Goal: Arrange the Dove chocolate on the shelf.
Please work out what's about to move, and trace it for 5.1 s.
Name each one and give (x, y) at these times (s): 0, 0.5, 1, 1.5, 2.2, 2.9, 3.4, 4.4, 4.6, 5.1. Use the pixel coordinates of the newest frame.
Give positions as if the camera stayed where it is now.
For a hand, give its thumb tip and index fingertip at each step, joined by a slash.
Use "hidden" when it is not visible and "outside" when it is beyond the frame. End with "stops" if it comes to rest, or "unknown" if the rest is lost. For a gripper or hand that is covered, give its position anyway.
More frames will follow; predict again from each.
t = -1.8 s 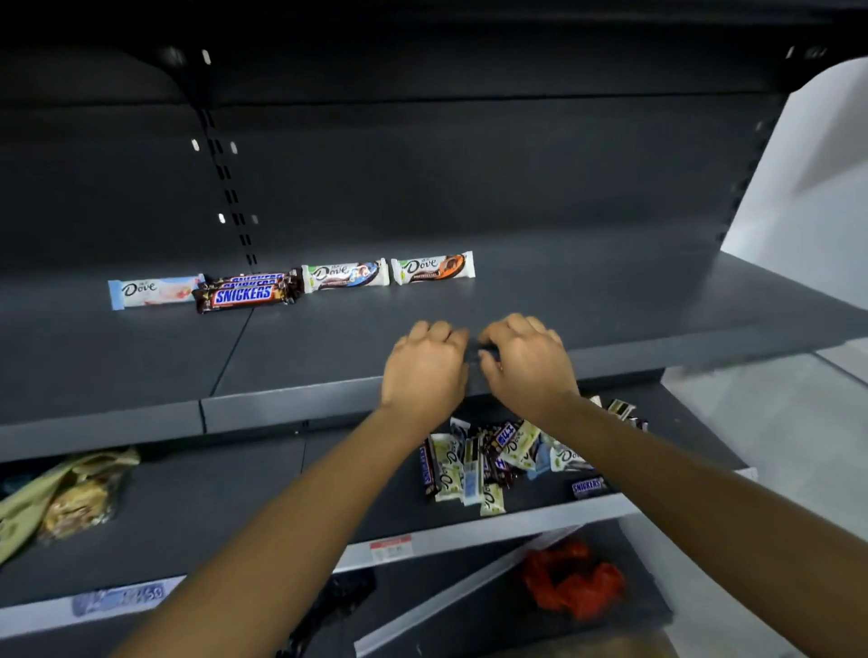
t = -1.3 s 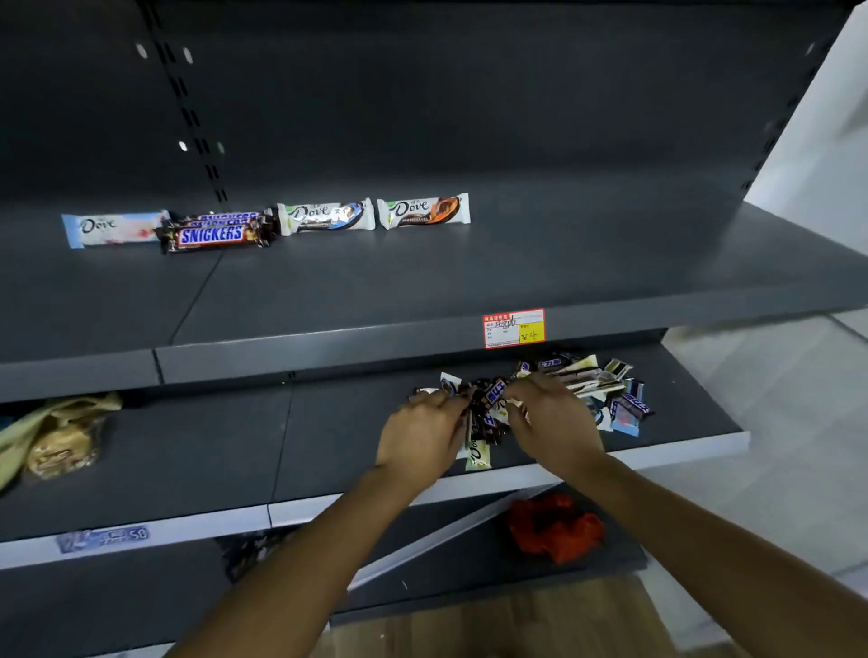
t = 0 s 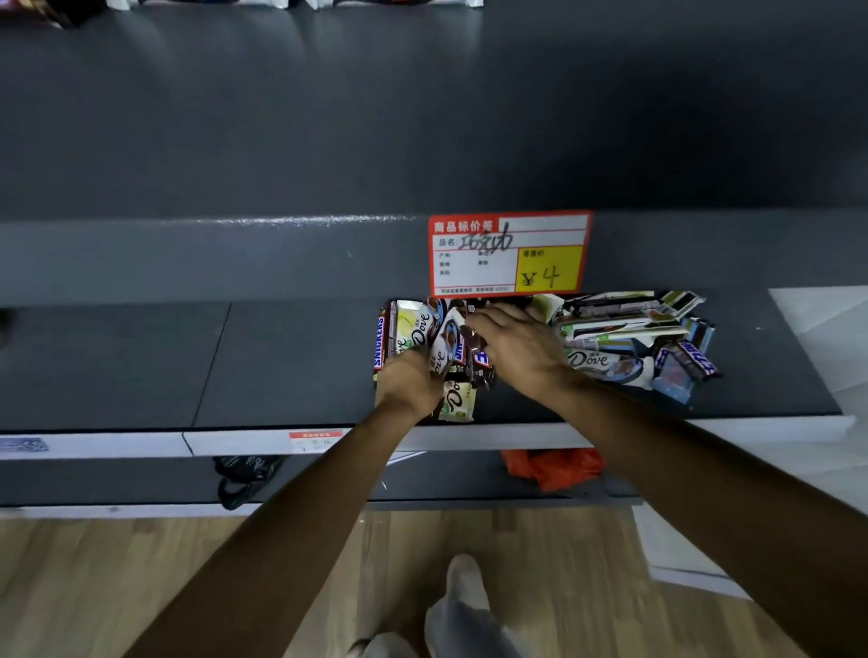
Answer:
white and blue Dove bar: (445, 342) (411, 378) (281, 341) (192, 80) (170, 8) outside outside hidden hidden outside
full-size Snickers bar: (480, 355) (463, 356) (320, 271) outside outside outside outside outside outside outside
left hand: (432, 367)/(430, 351) (356, 370)/(390, 359) (18, 322)/(193, 319) outside outside outside outside outside outside outside
right hand: (498, 345)/(470, 316) (470, 402)/(470, 354) (260, 281)/(270, 104) outside outside outside outside outside outside (7, 7)/outside

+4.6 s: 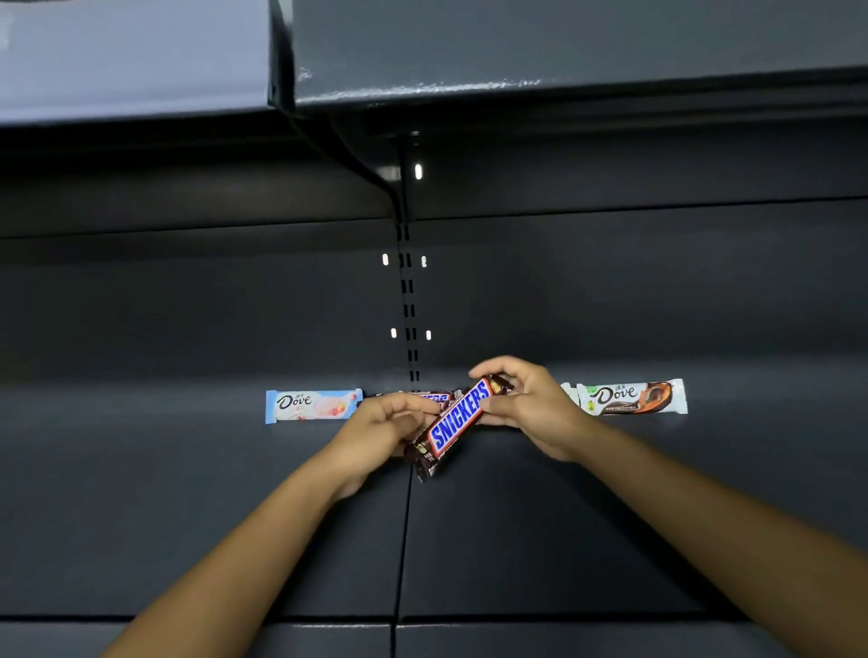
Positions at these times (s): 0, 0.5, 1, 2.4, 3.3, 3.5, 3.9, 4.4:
full-size Snickers bar: (458, 418) (425, 438) (408, 435) stops
yellow Dove bar: outside outside outside outside outside outside outside (632, 642)
yellow Dove bar: (751, 657) (751, 657) (751, 657) (751, 657) (751, 657) (751, 657) (751, 657) (751, 633)
left hand: (419, 419)/(440, 414) (396, 461)/(408, 427) (374, 453)/(375, 423) (547, 468)/(535, 418) outside outside outside outside/(612, 654)
right hand: (479, 407)/(468, 379) (463, 442)/(447, 413) (442, 444)/(443, 418) (584, 469)/(586, 425) outside outside outside (719, 651)/(747, 620)

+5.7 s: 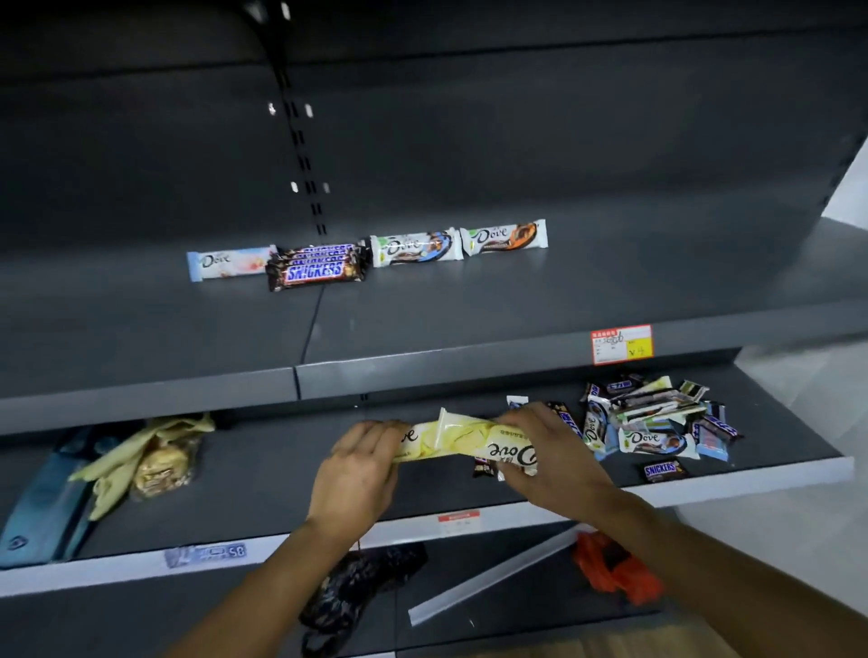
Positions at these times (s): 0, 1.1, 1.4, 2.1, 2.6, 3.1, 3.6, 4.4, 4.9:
yellow Dove bar: (422, 441) (545, 219) (589, 188) (587, 199) (628, 217) (618, 234) (607, 231) (611, 225) (594, 221)
yellow Dove bar: (487, 440) (619, 197) (646, 170) (630, 179) (659, 192) (640, 203) (634, 198) (643, 198) (625, 223)
left hand: (389, 472)/(406, 433) (516, 258)/(526, 216) (591, 221)/(562, 185) (613, 205)/(607, 220) (590, 224)/(593, 188) (583, 244)/(581, 229) (570, 257)/(578, 239) (577, 253)/(584, 235) (585, 223)/(591, 204)
right hand: (499, 464)/(496, 421) (624, 223)/(636, 190) (645, 194)/(662, 167) (628, 207)/(644, 176) (665, 218)/(670, 191) (649, 225)/(651, 202) (643, 218)/(643, 195) (650, 214)/(650, 191) (633, 238)/(627, 211)

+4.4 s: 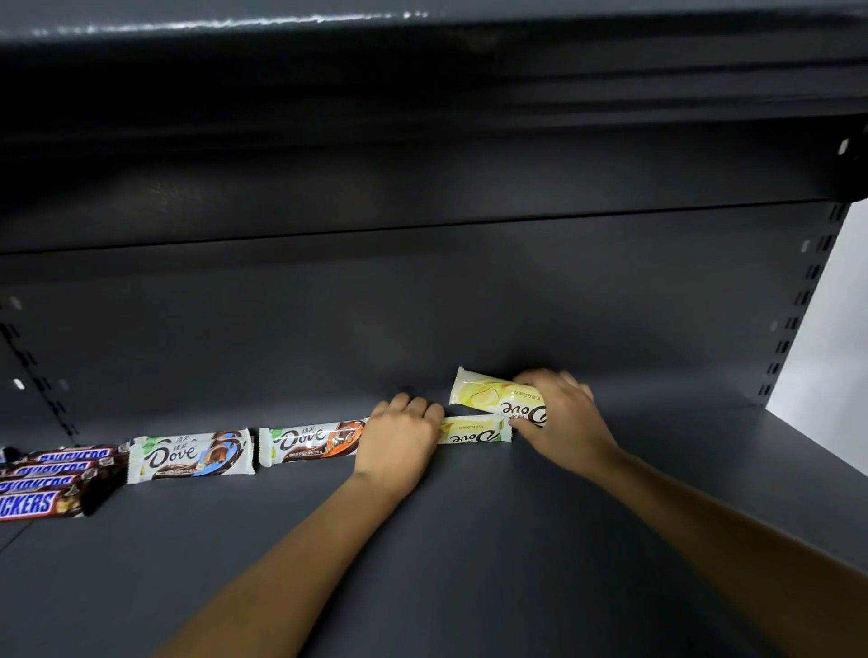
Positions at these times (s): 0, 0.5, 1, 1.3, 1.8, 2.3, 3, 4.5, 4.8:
yellow Dove bar: (460, 431) (433, 429) (463, 440) (461, 412) (428, 382) (437, 434) (448, 427) (447, 410) (447, 410)
yellow Dove bar: (502, 397) (481, 428) (493, 419) (521, 376) (484, 385) (477, 419) (489, 402) (460, 433) (457, 428)
left hand: (421, 464)/(424, 444) (424, 428)/(436, 399) (458, 429)/(462, 390) (451, 413)/(449, 415) (469, 411)/(468, 404) (427, 427)/(420, 401) (412, 455)/(406, 432) (426, 458)/(443, 424) (401, 462)/(414, 435)
right hand: (512, 418)/(513, 386) (492, 449)/(486, 410) (518, 434)/(509, 407) (530, 400)/(540, 362) (487, 416)/(501, 377) (489, 444)/(492, 412) (500, 419)/(498, 382) (490, 444)/(485, 410) (496, 438)/(490, 409)

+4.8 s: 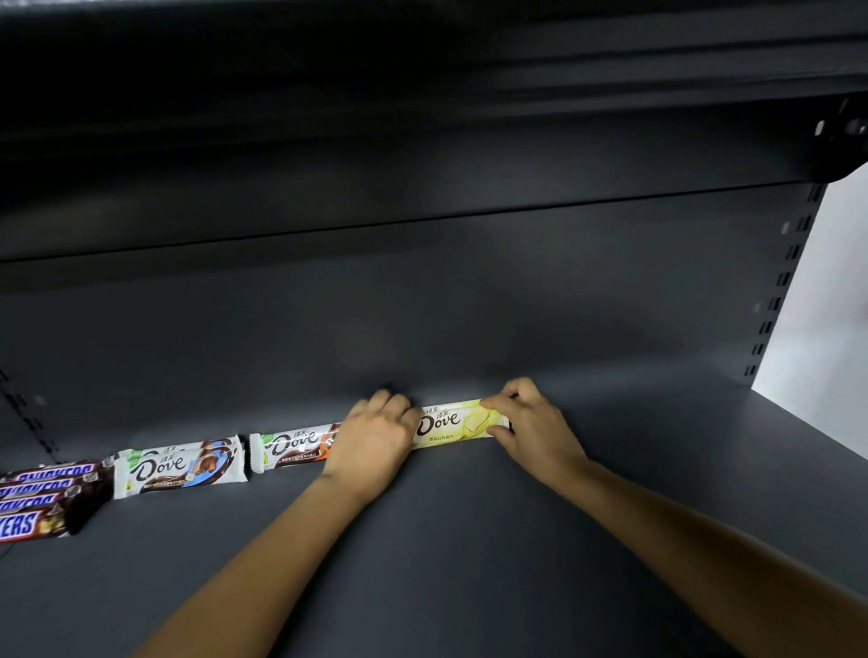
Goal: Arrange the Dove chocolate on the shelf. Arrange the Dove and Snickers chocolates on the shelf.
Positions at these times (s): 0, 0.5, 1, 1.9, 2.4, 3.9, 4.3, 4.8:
left hand: (397, 460)/(409, 432) (390, 463)/(399, 425) (392, 458)/(391, 434) outside outside outside outside outside
right hand: (491, 432)/(483, 403) (486, 426)/(478, 398) (495, 434)/(491, 403) outside outside outside outside outside

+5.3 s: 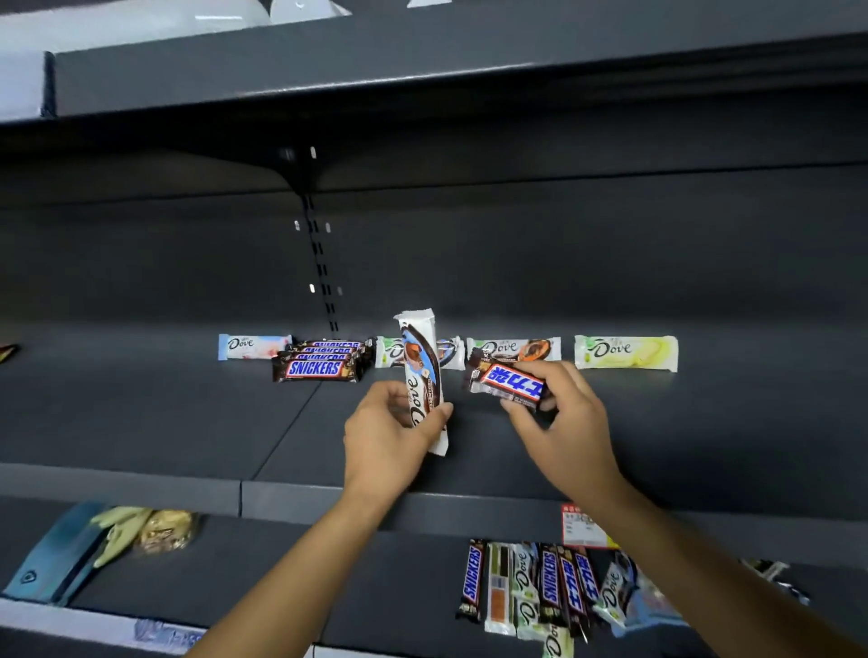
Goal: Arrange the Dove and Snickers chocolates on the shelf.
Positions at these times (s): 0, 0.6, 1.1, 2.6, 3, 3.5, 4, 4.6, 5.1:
white and blue Dove bar: (422, 381) (389, 378) (418, 383) (428, 355) (410, 357) stops
small Snickers bar: (510, 381) (420, 365) (443, 352) (477, 349) (483, 339) (546, 340) (717, 329) (774, 312) (728, 347)
left hand: (444, 405)/(414, 391) (420, 389)/(424, 378) (403, 380)/(398, 363) (422, 358)/(431, 339) (471, 361)/(484, 336) (545, 359)/(552, 344) (679, 326)/(697, 334) (757, 351)/(755, 346) (725, 374)/(744, 374)
right hand: (506, 399)/(513, 368) (425, 391)/(428, 369) (457, 382)/(451, 356) (489, 372)/(484, 345) (500, 363)/(496, 334) (562, 357)/(565, 338) (725, 331)/(716, 323) (749, 319)/(762, 309) (724, 367)/(708, 345)

